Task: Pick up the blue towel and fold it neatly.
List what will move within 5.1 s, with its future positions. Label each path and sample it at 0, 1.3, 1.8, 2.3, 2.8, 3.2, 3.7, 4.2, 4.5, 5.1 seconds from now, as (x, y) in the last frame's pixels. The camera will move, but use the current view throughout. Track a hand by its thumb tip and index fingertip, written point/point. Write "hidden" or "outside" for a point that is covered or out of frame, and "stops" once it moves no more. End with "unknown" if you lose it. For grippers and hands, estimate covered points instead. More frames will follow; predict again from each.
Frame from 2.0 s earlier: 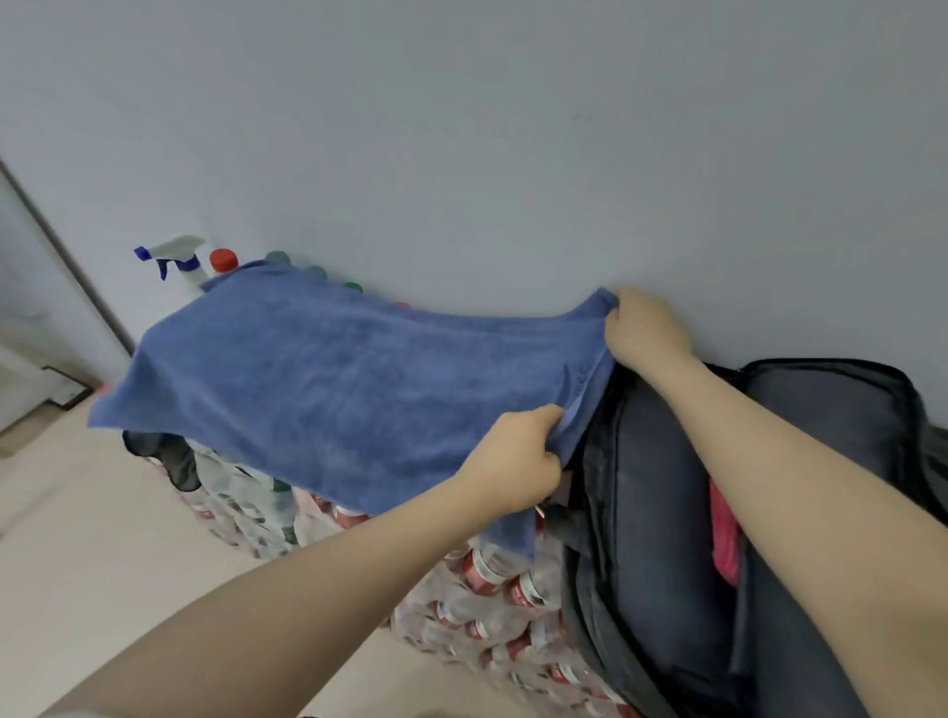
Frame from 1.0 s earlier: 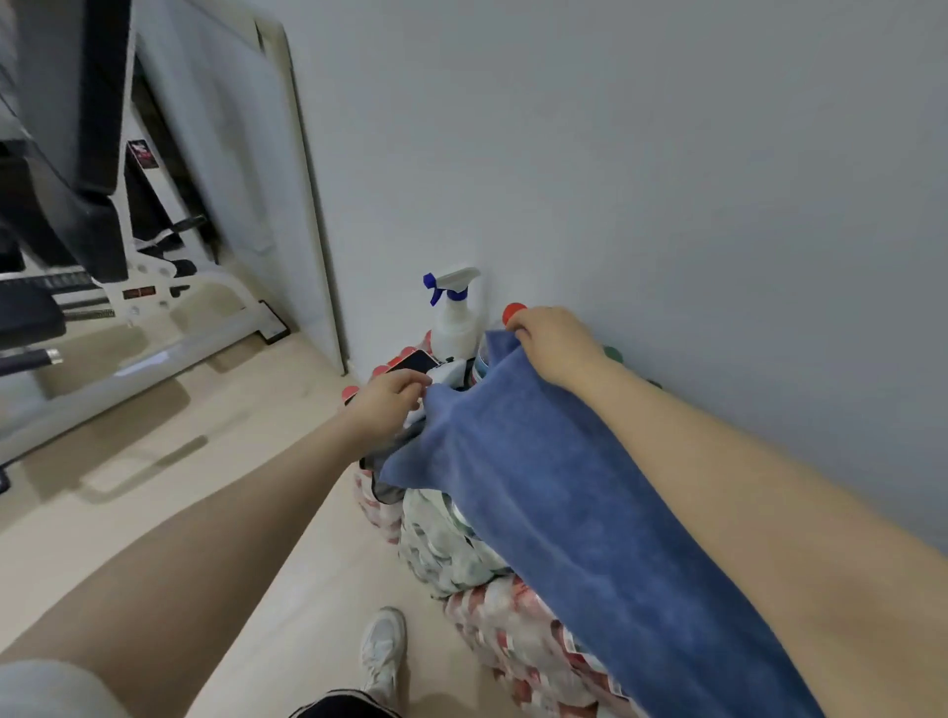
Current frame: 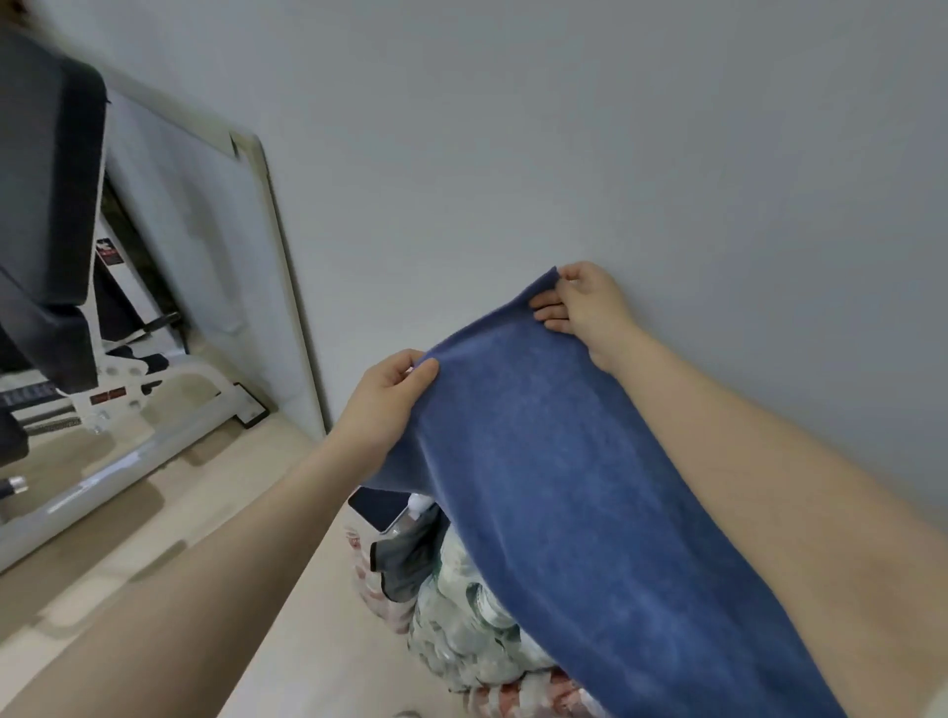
blue towel: (592, 533) (758, 694) (689, 639) (718, 618) outside outside outside (679, 609) stops
left hand: (435, 355)/(445, 378) (839, 624)/(845, 648) (683, 468)/(674, 453) (702, 429)/(690, 425) (668, 520)/(745, 573) outside (561, 544)/(573, 567) (629, 408)/(610, 409) (657, 442)/(647, 419) (572, 575)/(566, 504)
right hand: (560, 277)/(548, 279) (926, 621)/outside (884, 610)/(881, 627) (941, 587)/(935, 617) outside outside outside (908, 587)/(878, 569) (849, 546)/(859, 519) outside/(857, 675)

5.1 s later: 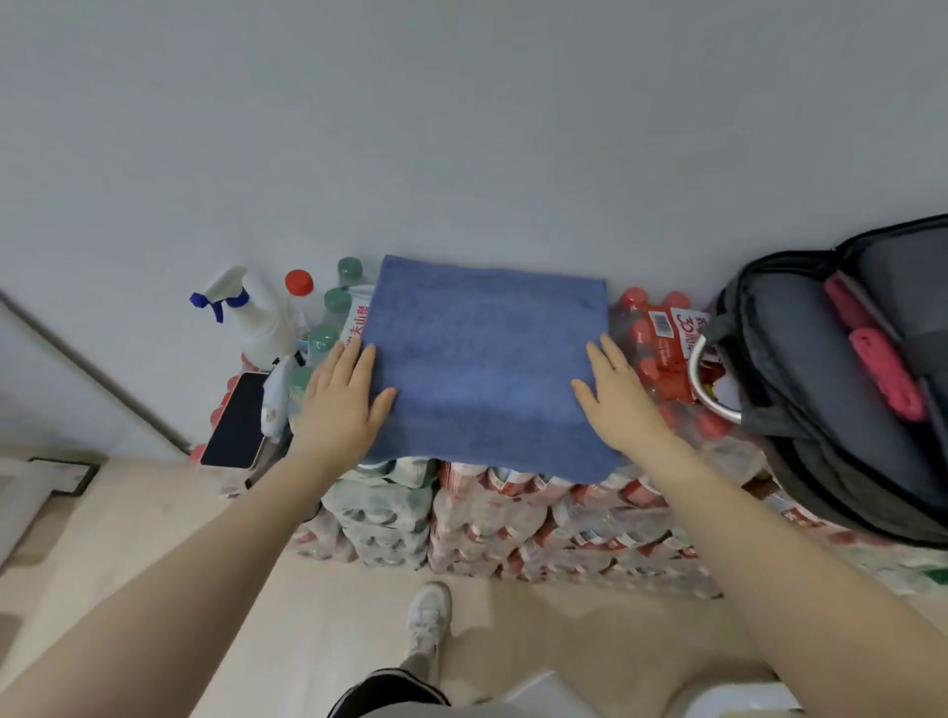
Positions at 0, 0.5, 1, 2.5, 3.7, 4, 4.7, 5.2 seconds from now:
blue towel: (489, 367) (485, 375) (479, 366) (486, 371) (501, 328) (501, 339) (491, 333) (491, 333)
left hand: (391, 385)/(366, 340) (371, 426)/(354, 425) (536, 415)/(521, 395) (366, 429)/(353, 434) (388, 248)/(377, 274) (403, 265)/(394, 280) (419, 276)/(419, 250) (467, 310)/(429, 268)
right hand: (574, 380)/(593, 342) (599, 448)/(596, 450) (612, 409)/(596, 400) (582, 450)/(592, 446) (625, 292)/(621, 299) (598, 310)/(601, 319) (553, 275)/(570, 248) (566, 314)/(595, 292)

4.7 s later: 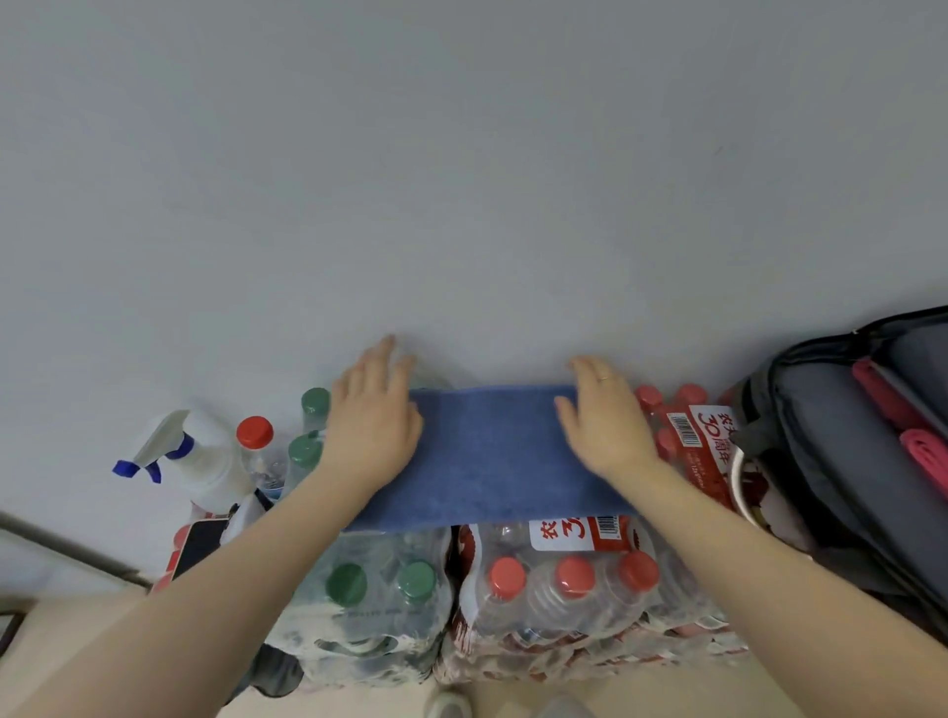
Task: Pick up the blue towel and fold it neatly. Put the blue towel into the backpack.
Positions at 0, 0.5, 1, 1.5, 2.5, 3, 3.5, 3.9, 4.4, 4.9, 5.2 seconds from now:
blue towel: (489, 456) (489, 456) (485, 449) (436, 453) (506, 462) (521, 450) (517, 452) (586, 460) (848, 546) outside outside
dark gray backpack: (867, 452) (867, 452) (867, 452) (867, 452) (867, 452) (867, 452) (867, 452) (867, 452) (867, 452) (867, 452) outside
left hand: (404, 411)/(400, 375) (475, 472)/(414, 394) (613, 495)/(560, 417) (390, 448)/(366, 421) (525, 421)/(511, 444) (557, 521)/(531, 405) (527, 530)/(518, 389) (565, 468)/(590, 408) (853, 496)/(892, 405) outside outside
right hand: (560, 391)/(573, 354) (580, 433)/(605, 397) (611, 432)/(607, 431) (474, 429)/(478, 410) (563, 413)/(548, 420) (530, 480)/(542, 403) (551, 472)/(554, 431) (614, 445)/(584, 447) (902, 458)/(924, 437) outside outside

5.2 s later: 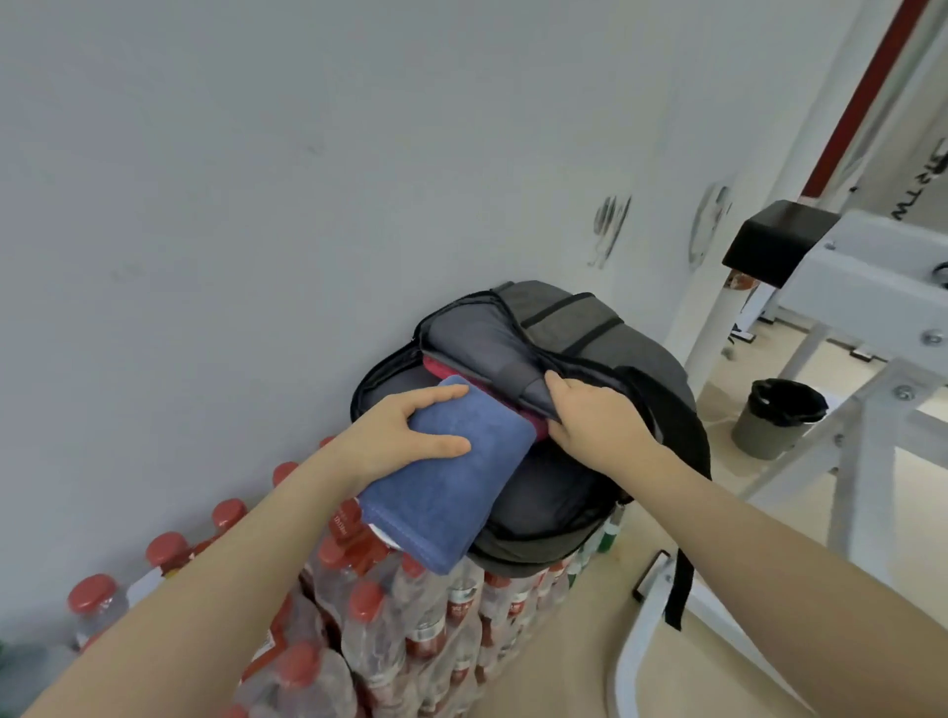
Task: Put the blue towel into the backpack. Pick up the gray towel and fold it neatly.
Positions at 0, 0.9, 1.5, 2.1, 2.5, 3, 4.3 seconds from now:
blue towel: (447, 477) (594, 446) (592, 435) (532, 465) (532, 465) hidden hidden
dark gray backpack: (541, 407) (564, 404) (544, 404) (536, 423) stops
left hand: (475, 442)/(478, 385) (572, 511)/(589, 458) (576, 432)/(580, 385) (381, 520)/(388, 494) (150, 716)/(144, 654) unknown
right hand: (548, 411)/(549, 365) (590, 359)/(585, 321) (588, 387)/(586, 350) (508, 455)/(535, 431) (224, 656)/(228, 618) unknown

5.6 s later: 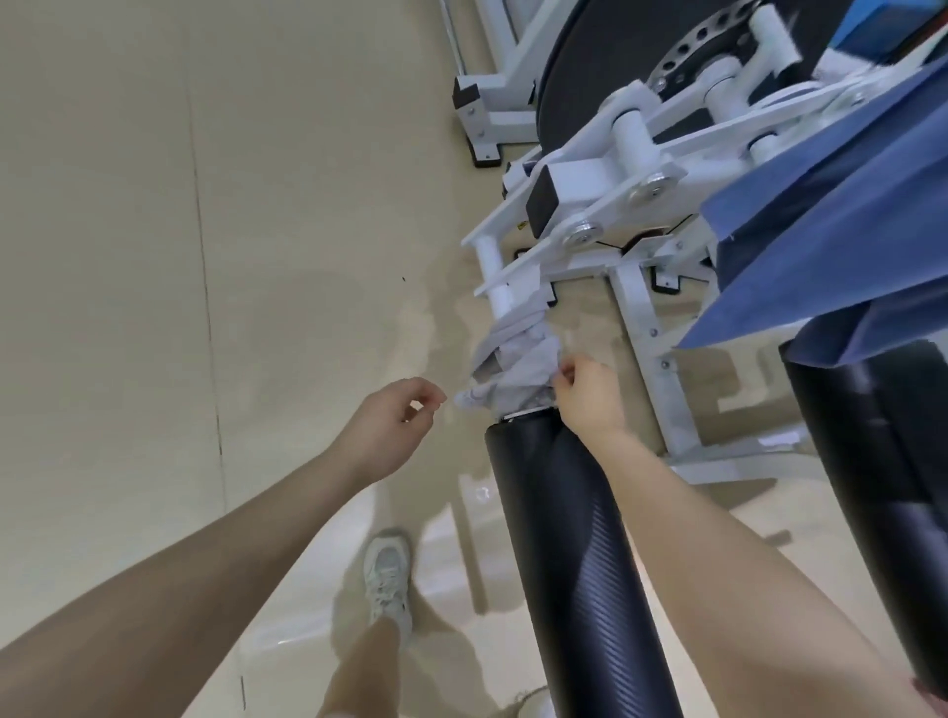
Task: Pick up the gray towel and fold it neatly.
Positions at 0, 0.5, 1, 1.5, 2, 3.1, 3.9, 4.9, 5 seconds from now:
gray towel: (514, 360) (728, 450) outside outside outside outside outside outside outside
left hand: (429, 399)/(446, 398) (915, 690)/(945, 565) outside unknown
right hand: (563, 370)/(562, 371) outside outside unknown

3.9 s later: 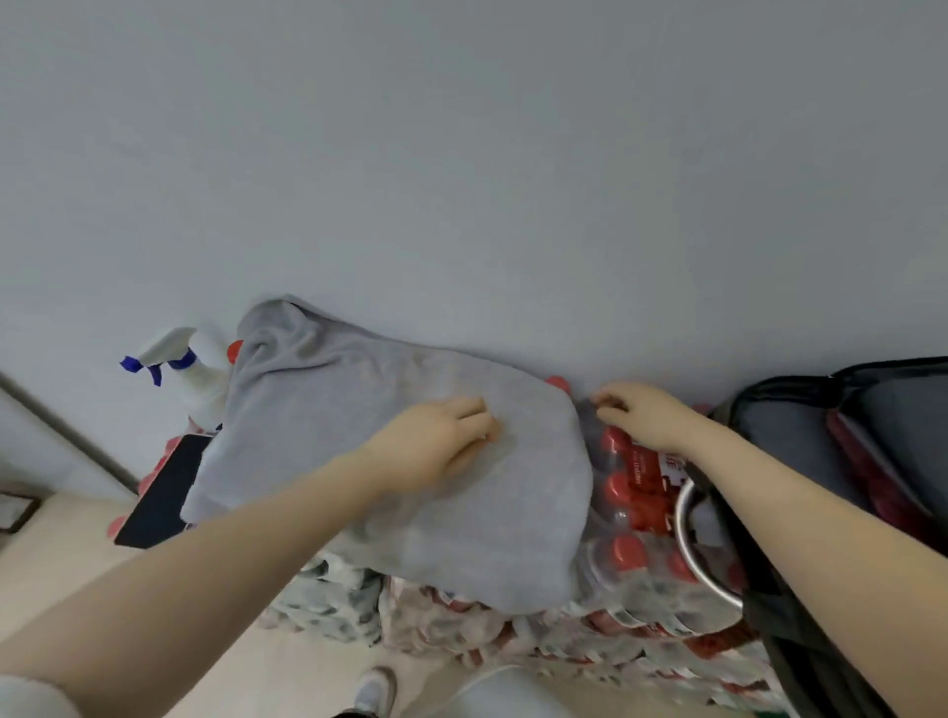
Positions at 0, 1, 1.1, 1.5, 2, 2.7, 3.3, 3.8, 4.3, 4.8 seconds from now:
gray towel: (400, 452) (487, 474) (510, 476) (490, 482) (427, 479) (349, 441) (348, 445) (278, 443) (421, 474) (488, 499)
left hand: (480, 440)/(484, 438) (627, 464)/(636, 478) (668, 476)/(676, 482) (540, 467)/(544, 447) (182, 459)/(215, 441) (172, 395)/(170, 391) (93, 366)/(92, 379) outside (427, 446)/(427, 463) (596, 546)/(603, 542)
right hand: (599, 412)/(592, 401) (640, 372)/(626, 363) (673, 359)/(647, 354) (521, 408)/(511, 404) (283, 355)/(288, 362) (302, 321)/(288, 317) (282, 266)/(269, 251) (192, 214)/(170, 216) (487, 292)/(479, 305) (618, 414)/(614, 419)

